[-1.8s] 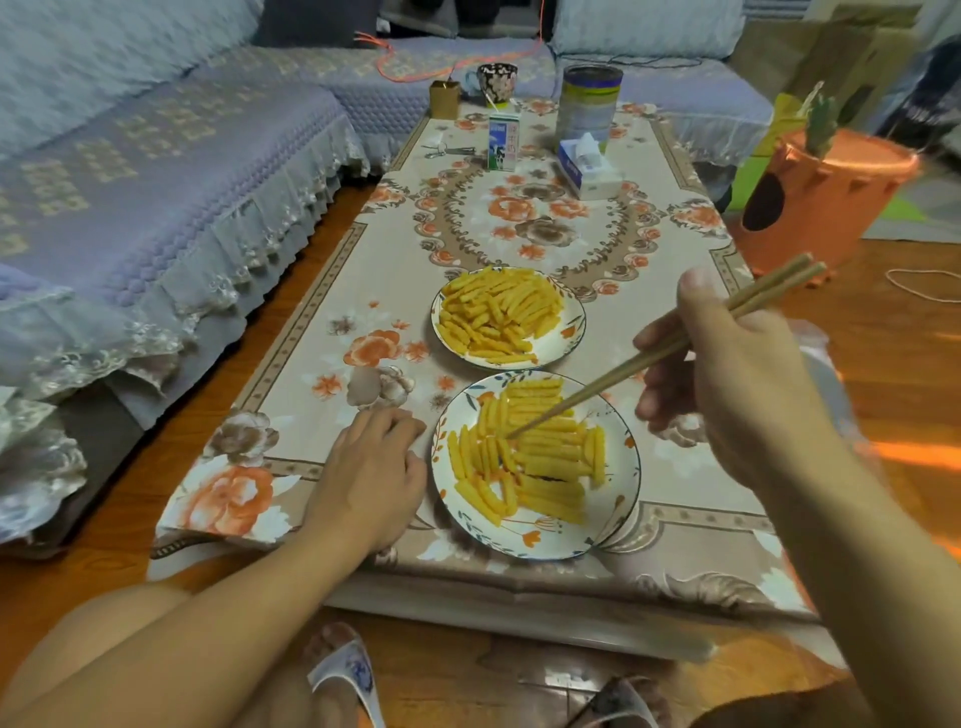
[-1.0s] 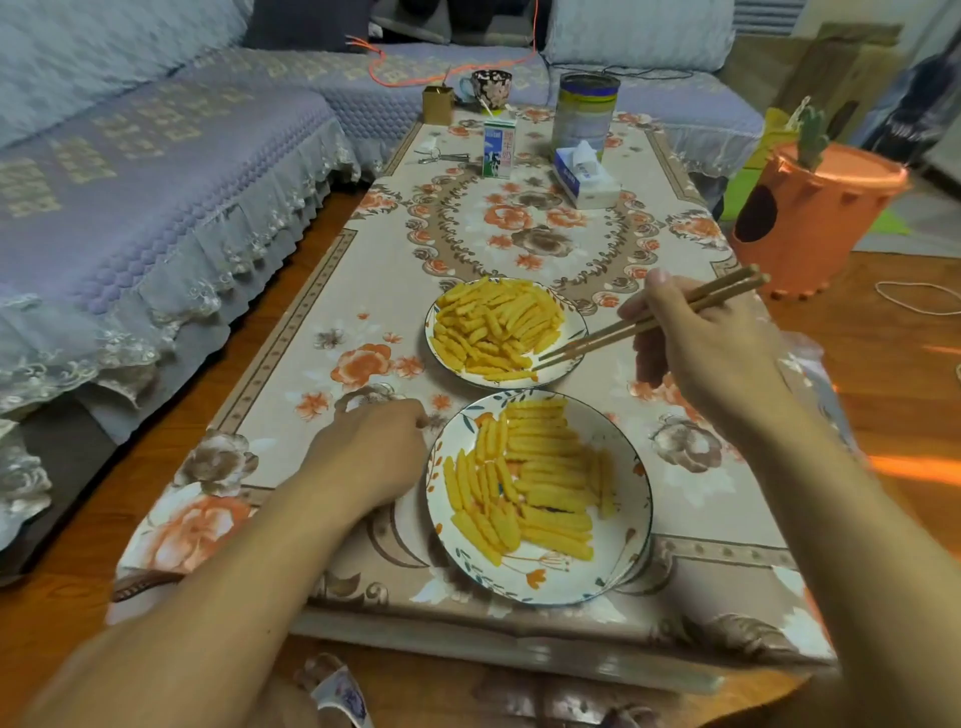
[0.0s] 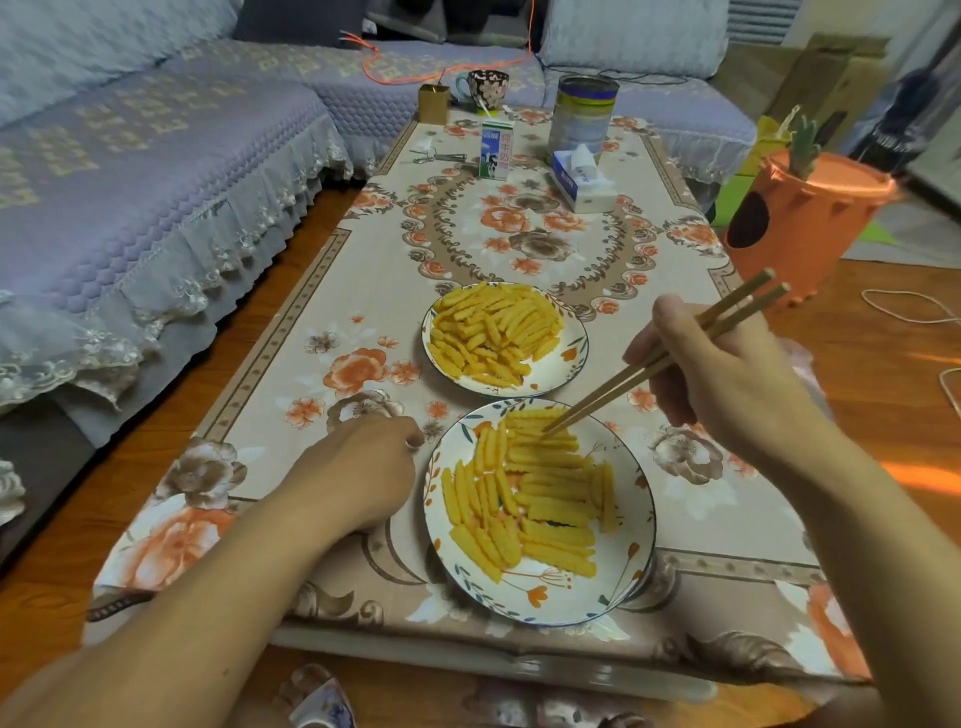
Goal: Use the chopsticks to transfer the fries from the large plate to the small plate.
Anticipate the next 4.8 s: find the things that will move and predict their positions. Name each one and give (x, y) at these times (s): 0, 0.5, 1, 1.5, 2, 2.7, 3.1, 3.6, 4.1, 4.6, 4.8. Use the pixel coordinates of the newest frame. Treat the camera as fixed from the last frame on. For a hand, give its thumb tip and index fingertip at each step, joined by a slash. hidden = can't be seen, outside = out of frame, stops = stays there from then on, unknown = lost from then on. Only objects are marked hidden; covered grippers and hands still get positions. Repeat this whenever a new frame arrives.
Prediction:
pair of wooden chopsticks: (664, 357) (605, 332) (663, 313) (693, 317) (600, 327) (698, 323) (600, 324) (595, 332) (691, 340) (685, 351) (677, 321)
yellow french fry: hidden (502, 379) (522, 395) (535, 413) (535, 413) hidden hidden hidden hidden hidden hidden
yellow french fry: hidden hidden (501, 377) (501, 377) (505, 377) (535, 412) (535, 412) (535, 412) hidden hidden hidden
yellow french fry: hidden hidden hidden hidden hidden (485, 367) (485, 367) (500, 376) (538, 428) stops
left hand: (394, 441)/(424, 429) (396, 445)/(423, 432) (395, 443)/(419, 435) (399, 449)/(422, 437) (399, 446)/(419, 433) (406, 447)/(424, 438) stops
right hand: (662, 293)/(631, 360) (610, 280)/(579, 330) (694, 239)/(636, 314) (707, 254)/(662, 312) (604, 278)/(578, 330) (705, 256)/(664, 316) (599, 278)/(575, 321) (592, 283)/(574, 328) (707, 263)/(661, 340) (676, 287)/(654, 348) (693, 260)/(647, 314)

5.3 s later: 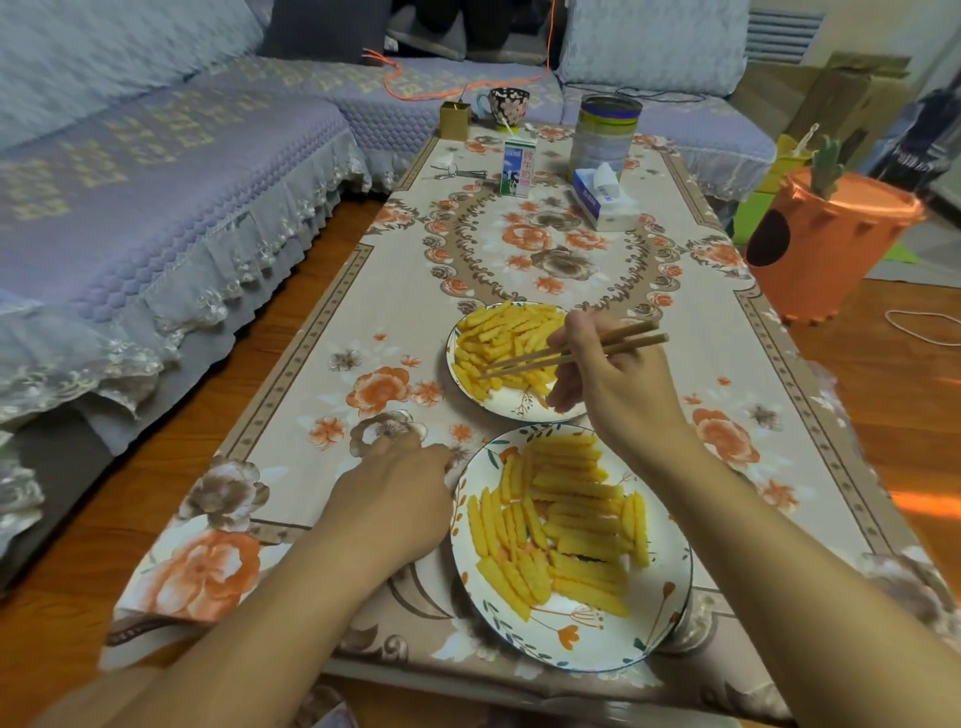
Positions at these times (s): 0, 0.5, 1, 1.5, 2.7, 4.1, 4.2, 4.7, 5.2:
pair of wooden chopsticks: (574, 353) (658, 377) (657, 357) (563, 356) (638, 346) (766, 406) (784, 389) (617, 359) (749, 388)
yellow french fry: (485, 375) (510, 460) (497, 473) (497, 473) hidden hidden hidden hidden hidden
yellow french fry: hidden hidden hidden hidden (522, 395) (618, 474) (615, 475) (615, 475) hidden
yellow french fry: hidden hidden hidden hidden (522, 406) (522, 406) (522, 406) (537, 409) (631, 470)
left hand: (435, 468)/(446, 456) (429, 475)/(443, 463) (434, 477)/(442, 462) (427, 475)/(442, 459) (438, 471)/(444, 464) (447, 472)/(468, 459) (447, 474)/(468, 461) (449, 465)/(466, 453) (444, 470)/(464, 464)
right hand: (578, 309)/(551, 346) (694, 299)/(638, 372) (670, 301)/(624, 353) (571, 311)/(541, 351) (663, 291)/(617, 342) (771, 341)/(732, 397) (793, 318)/(744, 375) (615, 307)/(590, 361) (756, 315)/(722, 382)

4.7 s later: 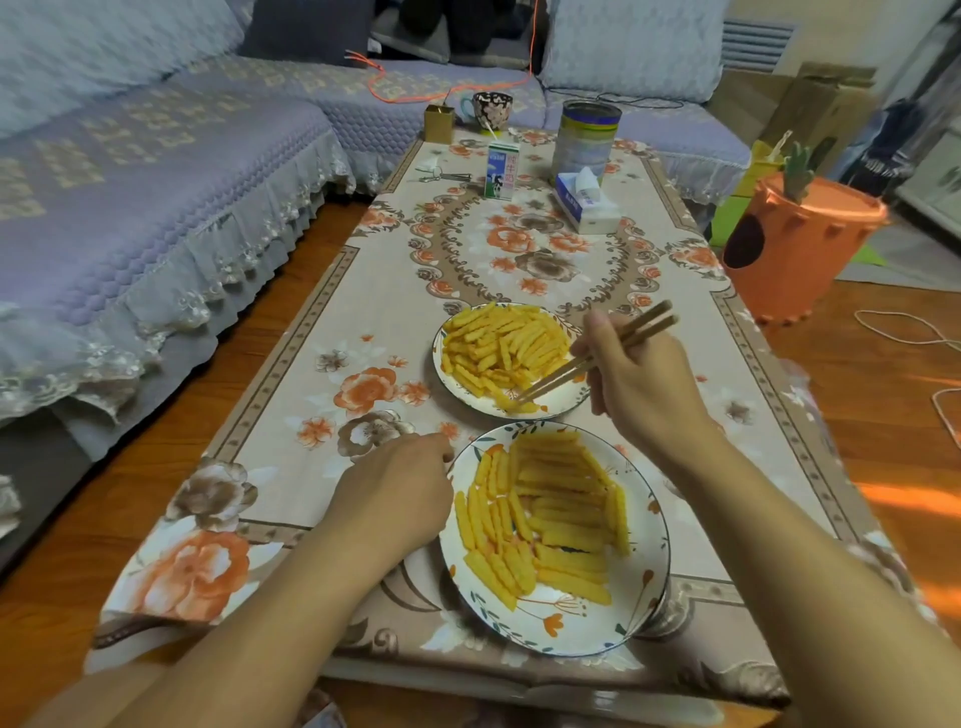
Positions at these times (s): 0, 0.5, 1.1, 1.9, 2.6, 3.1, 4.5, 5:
pair of wooden chopsticks: (596, 357) (719, 383) (738, 372) (580, 365) (607, 399) (652, 352) (701, 402) (715, 377)
yellow french fry: (521, 407) (611, 463) (605, 465) (605, 465) (605, 465) (605, 465) hidden hidden
yellow french fry: hidden hidden hidden (495, 390) (480, 465) stops
right hand: (594, 308)/(571, 359) (724, 314)/(694, 377) (735, 299)/(701, 368) (580, 323)/(562, 364) (611, 338)/(576, 397) (658, 298)/(622, 342) (703, 323)/(675, 398) (710, 310)/(683, 368)

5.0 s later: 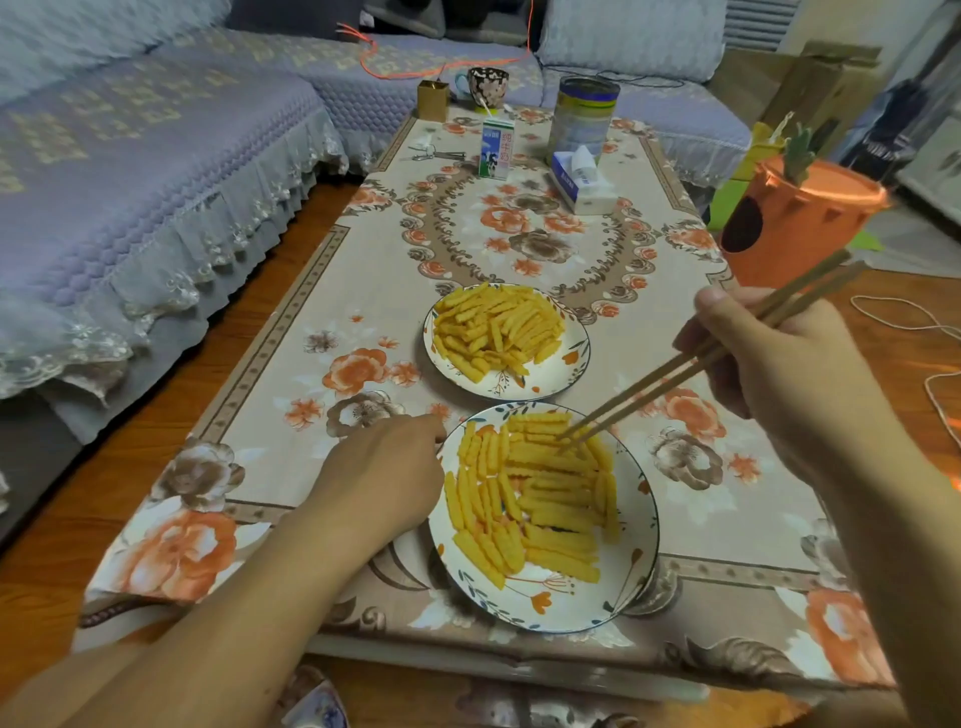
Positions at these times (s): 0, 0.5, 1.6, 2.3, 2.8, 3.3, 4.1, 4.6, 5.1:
pair of wooden chopsticks: (707, 354) (598, 334) (736, 347) (684, 325) (715, 334) (653, 322) (590, 340) (591, 328) (698, 355)
yellow french fry: hidden (511, 371) (586, 448) (583, 447) hidden hidden hidden hidden hidden
yellow french fry: hidden hidden (502, 384) (522, 389) (542, 417) hidden hidden hidden hidden
yellow french fry: hidden hidden hidden hidden hidden hidden (464, 368) (479, 375) (549, 420)
left hand: (427, 442)/(444, 437) (421, 438)/(443, 418) (423, 440)/(444, 435) (423, 437)/(444, 424) (422, 444)/(445, 438) (420, 438)/(440, 426) (429, 446)/(441, 431) (418, 437)/(438, 418) (421, 444)/(442, 437)
right hand: (705, 285)/(675, 346) (602, 282)/(577, 326) (752, 269)/(712, 335) (724, 251)/(664, 316) (730, 273)/(687, 323) (672, 261)/(628, 321) (598, 292)/(570, 329) (607, 269)/(568, 324) (718, 283)/(676, 343)

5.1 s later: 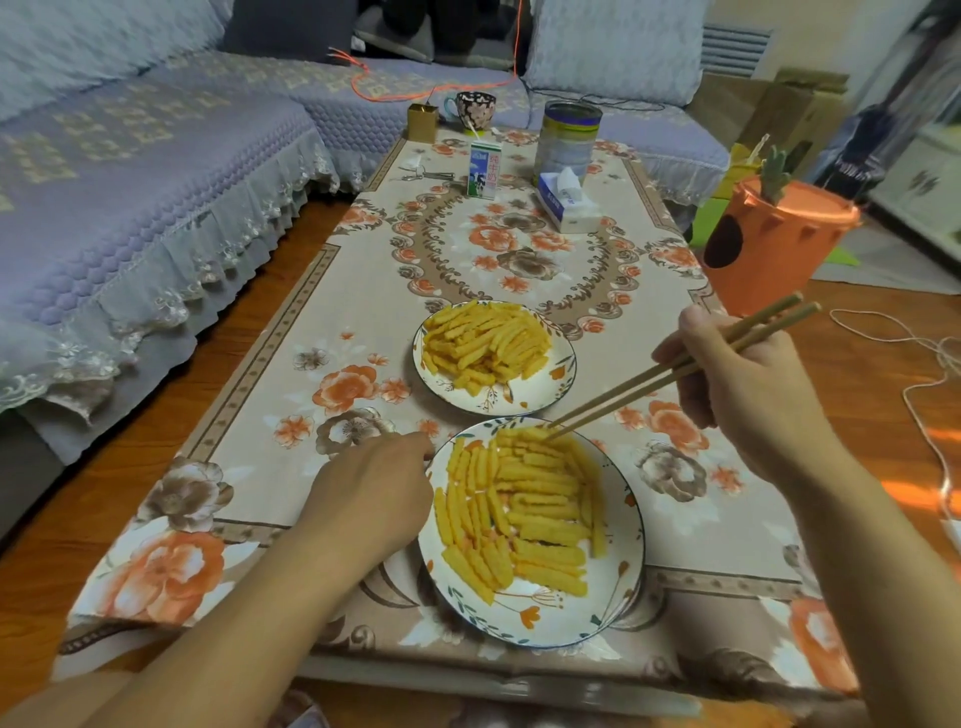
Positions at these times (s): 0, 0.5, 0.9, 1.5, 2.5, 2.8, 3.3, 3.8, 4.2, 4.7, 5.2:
pair of wooden chopsticks: (677, 371) (669, 346) (536, 356) (636, 352) (585, 343) (625, 363) (560, 351) (690, 350) (703, 408) (622, 361) (570, 355)
yellow french fry: hidden hidden (462, 381) (494, 430) hidden hidden hidden hidden hidden hidden hidden
yellow french fry: hidden hidden hidden hidden (474, 393) (498, 441) hidden hidden hidden hidden hidden
yellow french fry: hidden hidden hidden hidden hidden hidden (486, 378) (513, 419) (550, 511) hidden hidden
right hand: (694, 302)/(656, 359) (692, 280)/(649, 338) (526, 323)/(512, 352) (656, 283)/(612, 350) (602, 284)/(565, 339) (624, 301)/(601, 360) (553, 314)/(536, 347) (734, 274)/(675, 338) (720, 326)/(692, 396) (637, 314)/(600, 352) (569, 311)/(550, 353)

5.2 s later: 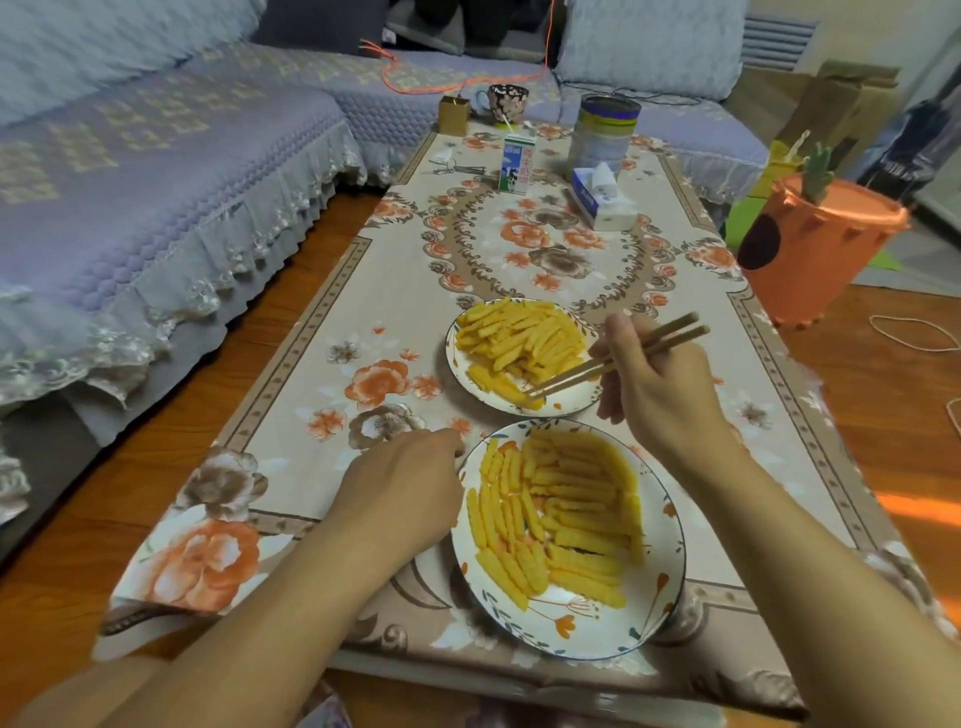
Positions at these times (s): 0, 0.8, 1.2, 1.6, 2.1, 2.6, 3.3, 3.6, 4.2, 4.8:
pair of wooden chopsticks: (616, 359) (711, 370) (666, 366) (660, 357) (760, 397) (785, 399) (692, 349) (738, 403) (657, 364) (739, 367)
yellow french fry: hidden (547, 389) (540, 382) (543, 383) (559, 476) (565, 479) hidden hidden hidden hidden
yellow french fry: hidden hidden (536, 395) (536, 395) (536, 395) (536, 395) (543, 406) (589, 513) stops
yellow french fry: hidden hidden hidden hidden hidden hidden (524, 385) (524, 385) (524, 385) (571, 447)
right hand: (616, 312)/(593, 355) (745, 323)/(687, 363) (677, 319)/(645, 354) (674, 310)/(642, 348) (796, 314)/(730, 389) (791, 322)/(752, 389) (717, 287)/(668, 345) (739, 324)/(713, 402) (664, 317)/(633, 353) (765, 289)/(715, 362)

